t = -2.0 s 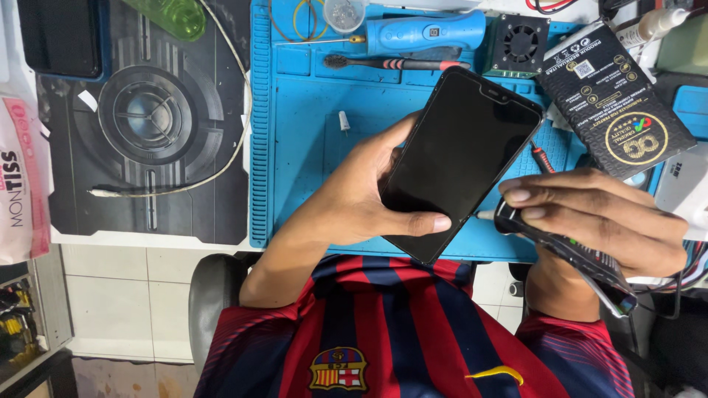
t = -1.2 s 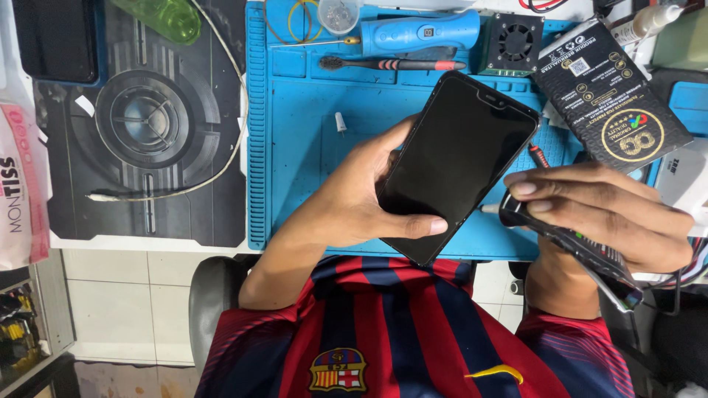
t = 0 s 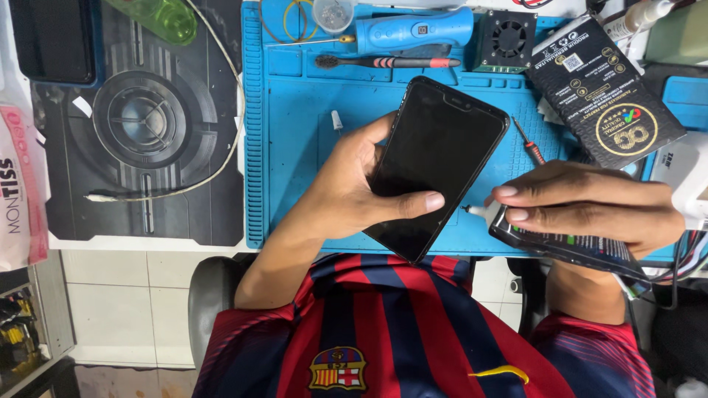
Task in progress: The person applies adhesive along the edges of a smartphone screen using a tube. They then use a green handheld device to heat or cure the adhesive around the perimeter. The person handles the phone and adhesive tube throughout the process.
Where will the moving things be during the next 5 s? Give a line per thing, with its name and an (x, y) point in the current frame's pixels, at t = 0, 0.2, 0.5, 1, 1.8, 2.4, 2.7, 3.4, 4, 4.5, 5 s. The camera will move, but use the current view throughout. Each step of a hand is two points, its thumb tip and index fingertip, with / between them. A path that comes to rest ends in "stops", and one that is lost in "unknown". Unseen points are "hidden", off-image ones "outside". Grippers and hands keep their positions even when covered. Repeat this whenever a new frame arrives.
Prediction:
black smartphone: (435, 168) (436, 168) (435, 167) (435, 169) (436, 172) (438, 174) (438, 176) (439, 179) (441, 182) stops
black adhesive tube: (562, 243) (560, 244) (551, 244) (550, 248) (552, 248) (559, 244) (562, 244) (569, 243) (576, 245) (583, 246) (586, 244)
left hand: (437, 205)/(439, 124) (437, 204)/(439, 123) (437, 203)/(440, 124) (438, 206)/(441, 129) (438, 208)/(443, 129) (439, 213)/(446, 137) (441, 214)/(447, 138) (439, 216)/(447, 145) (439, 221)/(446, 152) stops
right hand: (580, 245)/(538, 214) (564, 253)/(523, 215) (552, 248)/(519, 207) (539, 257)/(512, 213) (537, 256)/(519, 215) (544, 249)/(529, 204) (551, 253)/(537, 205) (556, 246)/(542, 192) (568, 254)/(544, 206) (585, 256)/(552, 209) (592, 261)/(558, 208)

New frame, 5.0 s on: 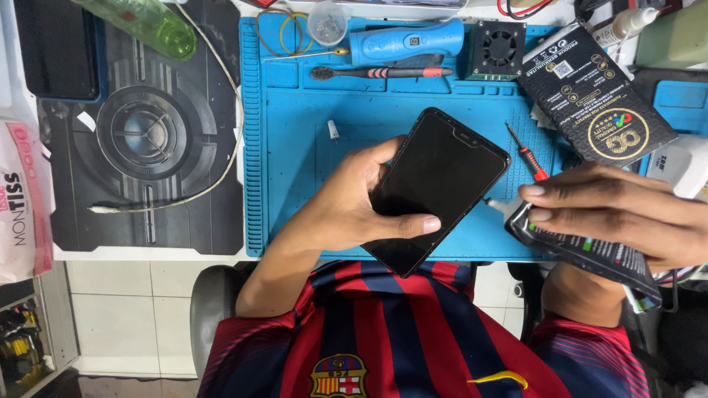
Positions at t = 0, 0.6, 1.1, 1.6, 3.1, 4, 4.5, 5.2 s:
black adhesive tube: (576, 247) (578, 244) (584, 243) (589, 243) (598, 244) (600, 244) (605, 242) (611, 241)
right hand: (583, 263)/(548, 211) (581, 254)/(549, 210) (583, 254)/(559, 209) (580, 251)/(570, 206) (593, 250)/(587, 203) (605, 250)/(584, 205) (578, 252)/(567, 208) (588, 249)/(569, 204)

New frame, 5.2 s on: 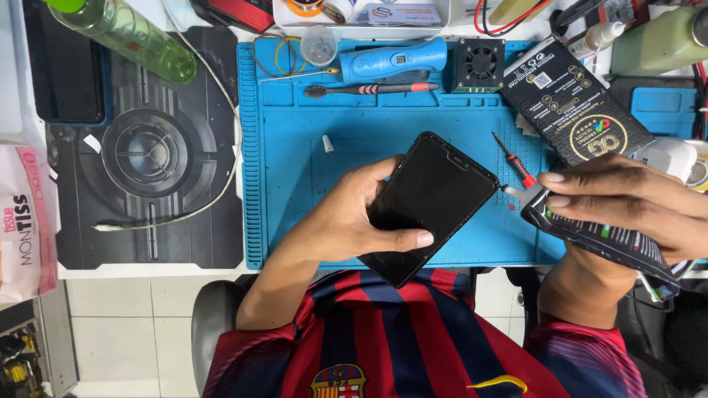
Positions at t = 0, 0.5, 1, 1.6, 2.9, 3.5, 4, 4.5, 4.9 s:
black smartphone: (428, 208) (433, 187) (394, 193) (391, 196) (386, 202) (380, 201) (376, 202) (339, 185) (339, 234)
black adhesive tube: (592, 235) (637, 205) (521, 236) (502, 238) (506, 239) (500, 234) (498, 227) (639, 175) (520, 187)
left hand: (427, 244)/(435, 179) (425, 208)/(417, 180) (412, 206)/(383, 186) (412, 212)/(391, 189) (415, 215)/(392, 195) (410, 212)/(383, 194) (404, 216)/(375, 196) (329, 186)/(328, 126) (317, 219)/(305, 168)
right hand: (572, 245)/(550, 203) (599, 199)/(643, 171) (490, 207)/(517, 210) (475, 205)/(495, 209) (474, 201)/(494, 210) (472, 197)/(491, 205) (466, 198)/(489, 203) (616, 161)/(623, 145) (500, 175)/(492, 158)

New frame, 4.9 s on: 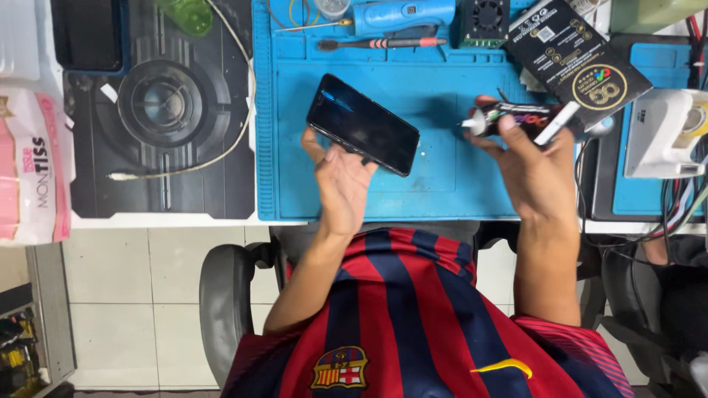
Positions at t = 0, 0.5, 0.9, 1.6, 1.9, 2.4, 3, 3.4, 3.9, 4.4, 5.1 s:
black smartphone: (364, 125) (375, 151) (376, 156) (388, 142) stops
black adhesive tube: (522, 121) (532, 161) (534, 129) (485, 55) (475, 54) (475, 60) (481, 70) (484, 72) (482, 67) (465, 52) (436, 20)
small white tube cap: (342, 96) (342, 96) (342, 96) (342, 96) (344, 94) (387, 73) (406, 80) (407, 77) (395, 62) (395, 73) (382, 49)
left hand: (331, 155)/(319, 112) (318, 162)/(311, 119) (333, 155)/(322, 130) (339, 108)/(330, 96) (343, 96)/(343, 92) (387, 83)/(382, 62) (399, 91)/(399, 66) (399, 89)/(399, 64) (396, 90)/(391, 59) (385, 80)/(362, 27) (381, 61)/(372, 43)
right hand: (504, 109)/(496, 96) (518, 139)/(505, 132) (515, 116)/(507, 110) (454, 69)/(461, 54) (450, 74)/(454, 54) (447, 85)/(457, 75) (456, 106)/(471, 91) (454, 110)/(471, 95) (460, 89)/(479, 81) (430, 79)/(447, 66) (411, 41)/(431, 4)

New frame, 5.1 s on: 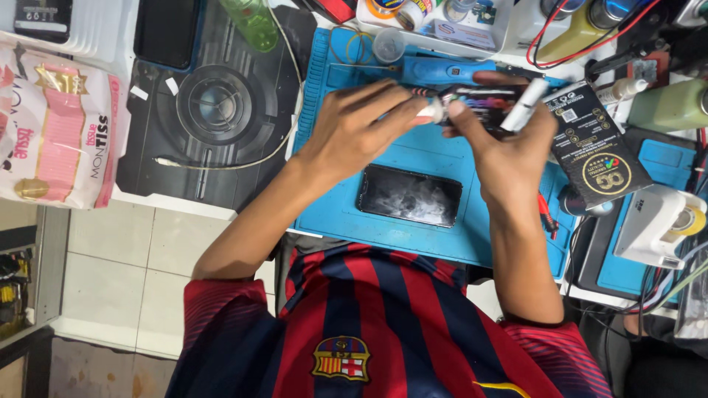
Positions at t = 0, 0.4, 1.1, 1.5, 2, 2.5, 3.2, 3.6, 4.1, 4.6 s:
black smartphone: (409, 196) (409, 196) (409, 196) (420, 199) (462, 141) (452, 104) (446, 72) (460, 75) (471, 94) (478, 106)
black adhesive tube: (485, 109) (421, 124) (388, 122) stops
small white tube cap: (426, 111) (386, 120) (367, 122) stops
green curing lamp with fan: (516, 89) (516, 89) (516, 89) (516, 89) (516, 89) (514, 100) (549, 112) (679, 155) (595, 122) (575, 88)
left hand: (423, 121)/(419, 105) (374, 126)/(376, 111) (389, 209)/(393, 140) (402, 202)/(408, 143) (341, 134)/(447, 102) (400, 120)/(451, 56) (420, 137)/(425, 51) (422, 106)/(454, 59) (435, 94)/(486, 78) (454, 106)/(483, 82)
right hand: (453, 107)/(478, 79) (433, 120)/(448, 98) (434, 235)/(457, 152) (435, 232)/(463, 158) (455, 187)/(591, 131) (518, 121)/(545, 82) (525, 136)/(550, 82) (598, 201)/(650, 114) (549, 175)/(637, 32) (551, 135)/(646, 10)

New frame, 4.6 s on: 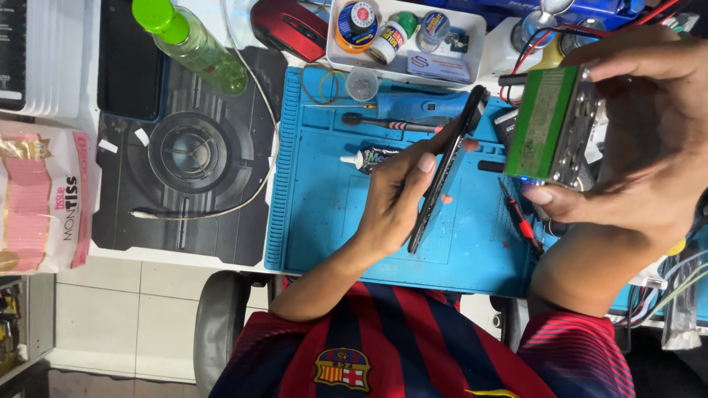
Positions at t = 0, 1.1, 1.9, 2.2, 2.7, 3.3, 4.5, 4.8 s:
black smartphone: (448, 169) (447, 171) (441, 162) (442, 167) (445, 167) (445, 149) (461, 149) (466, 152)
green curing lamp with fan: (551, 126) (577, 103) (480, 252) (567, 111) (508, 216) (573, 130) (558, 143) (563, 143)
left hand: (430, 153)/(458, 122) (425, 157)/(461, 138) (414, 149)/(449, 127) (422, 156)/(452, 125) (425, 158)/(455, 128) (447, 195)/(450, 131) (457, 183)/(444, 118) (458, 181)/(459, 130)
right hand: (528, 185)/(612, 65) (549, 169)/(631, 49) (491, 289)/(490, 196) (530, 176)/(624, 60) (520, 256)/(537, 151) (538, 204)/(614, 85) (534, 195)/(614, 83) (547, 194)/(619, 80)

